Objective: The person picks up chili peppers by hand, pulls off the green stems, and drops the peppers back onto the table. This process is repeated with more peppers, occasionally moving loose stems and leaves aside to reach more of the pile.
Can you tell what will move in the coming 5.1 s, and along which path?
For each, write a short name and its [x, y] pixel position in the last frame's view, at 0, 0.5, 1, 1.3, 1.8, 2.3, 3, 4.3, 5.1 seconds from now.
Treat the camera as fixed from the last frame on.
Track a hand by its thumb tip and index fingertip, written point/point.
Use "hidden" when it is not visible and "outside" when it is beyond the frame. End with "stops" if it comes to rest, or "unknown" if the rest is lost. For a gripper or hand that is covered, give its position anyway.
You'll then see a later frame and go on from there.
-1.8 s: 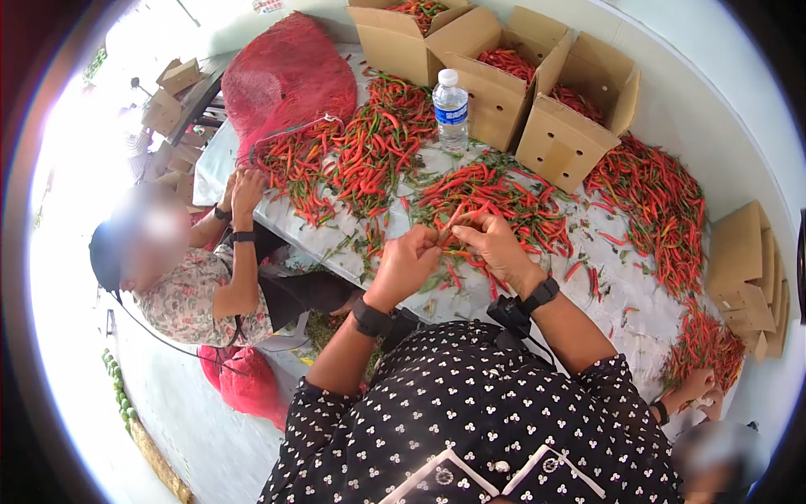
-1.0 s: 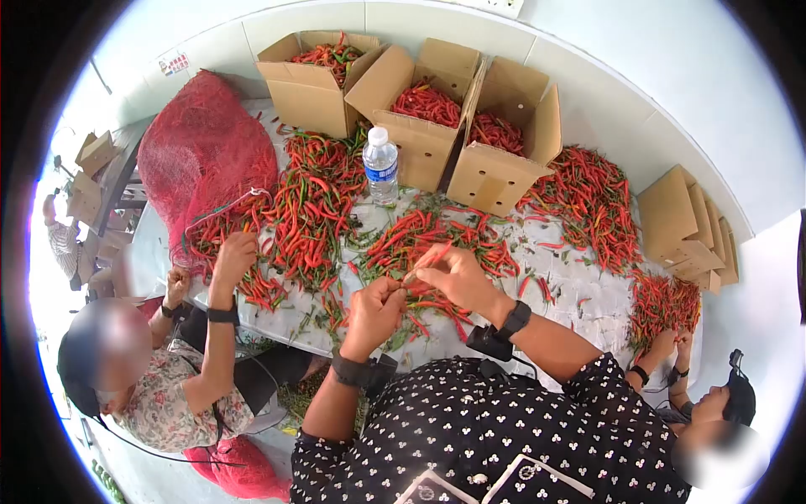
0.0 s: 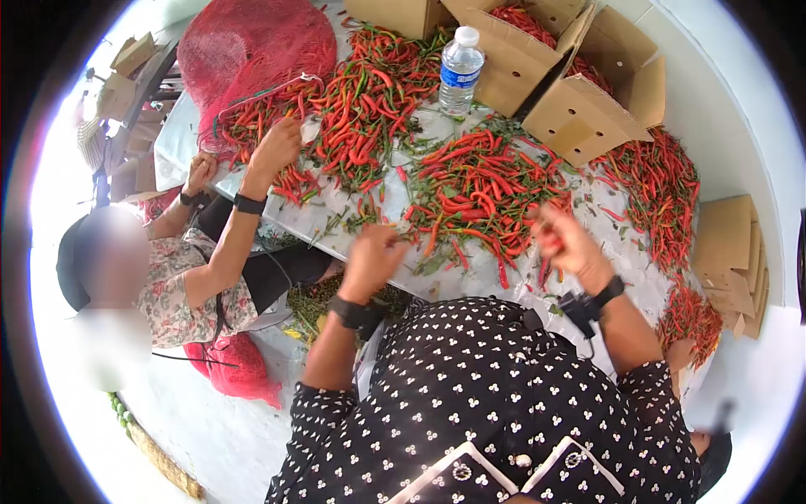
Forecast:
red chili pepper: [540, 222] [465, 213] [621, 80] hidden hidden hidden hidden hidden hidden
bunch of red chili peppers: hidden hidden hidden hidden [493, 239] [450, 220] [448, 212] [462, 192] [505, 228]
left hand: [403, 245]/[395, 239] [454, 243]/[453, 235] [369, 207]/[370, 202] [373, 234]/[372, 230] [377, 207]/[367, 207] [440, 237]/[435, 234] [386, 228]/[386, 232] [449, 198]/[443, 196] [459, 224]/[455, 213]
right hand: [545, 208]/[534, 215] [461, 229]/[457, 229] [605, 89]/[594, 99] [558, 136]/[549, 134] [478, 222]/[476, 225] [450, 229]/[449, 224] [443, 224]/[448, 222] [454, 190]/[452, 189] [509, 199]/[497, 209]

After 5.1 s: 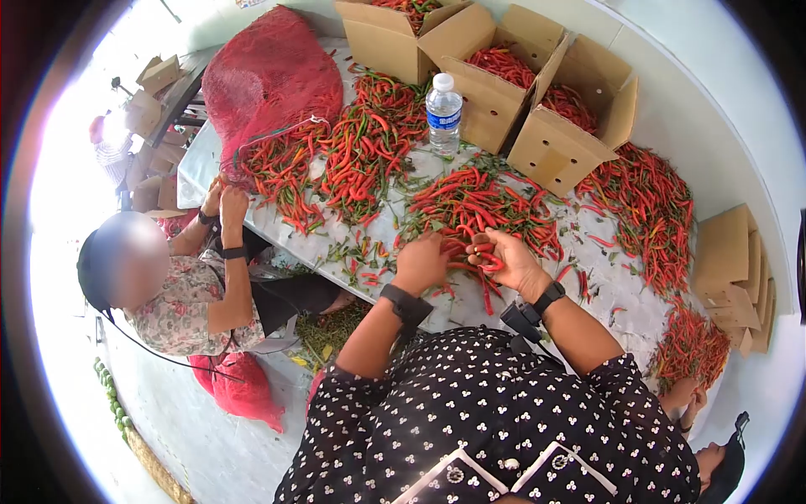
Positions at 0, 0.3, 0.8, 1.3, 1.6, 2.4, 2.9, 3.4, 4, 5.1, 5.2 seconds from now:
bunch of red chili peppers: [485, 256] [478, 261] [458, 252] [463, 260] [470, 266] [488, 278] [490, 277] [494, 259] [479, 266] [497, 269] [488, 272]
left hand: [444, 254]/[441, 244] [431, 247]/[427, 235] [450, 250]/[450, 243] [451, 254]/[450, 247] [448, 262]/[451, 256] [428, 238]/[430, 236] [441, 262]/[434, 262] [409, 262]/[410, 250] [450, 257]/[451, 255] [439, 256]/[437, 245] [448, 258]/[447, 250]
right hand: [488, 229]/[477, 238] [474, 241]/[463, 245] [455, 227]/[449, 227] [454, 232]/[447, 237] [455, 244]/[452, 251] [465, 252]/[462, 255] [475, 253]/[470, 257] [489, 227]/[483, 244] [466, 256]/[464, 265] [483, 255]/[483, 254] [471, 249]/[470, 246]

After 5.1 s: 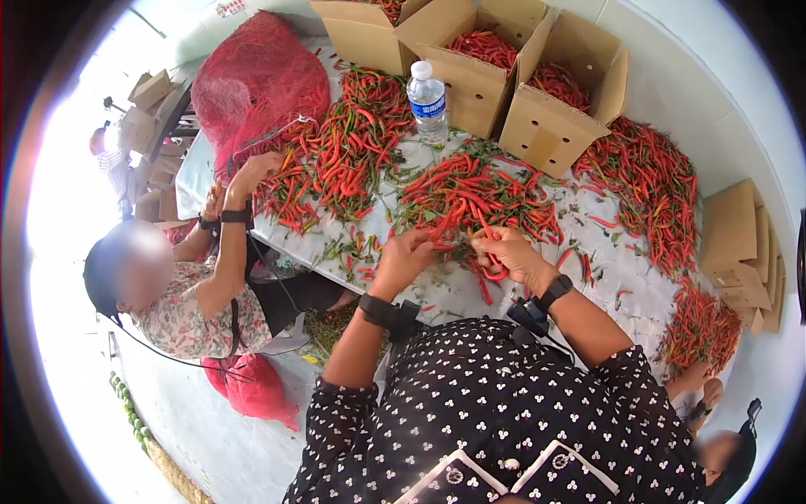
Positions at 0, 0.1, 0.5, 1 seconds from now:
bunch of red chili peppers: [491, 256] [481, 259] [481, 240] [480, 248]
red chili pepper: [437, 236] [450, 234] [464, 231] hidden
left hand: [431, 246]/[429, 235] [439, 247]/[439, 239] [468, 276]/[468, 271] [460, 249]/[461, 260]
right hand: [475, 243]/[476, 241] [462, 237]/[462, 234] [472, 214]/[467, 225] [463, 232]/[461, 231]

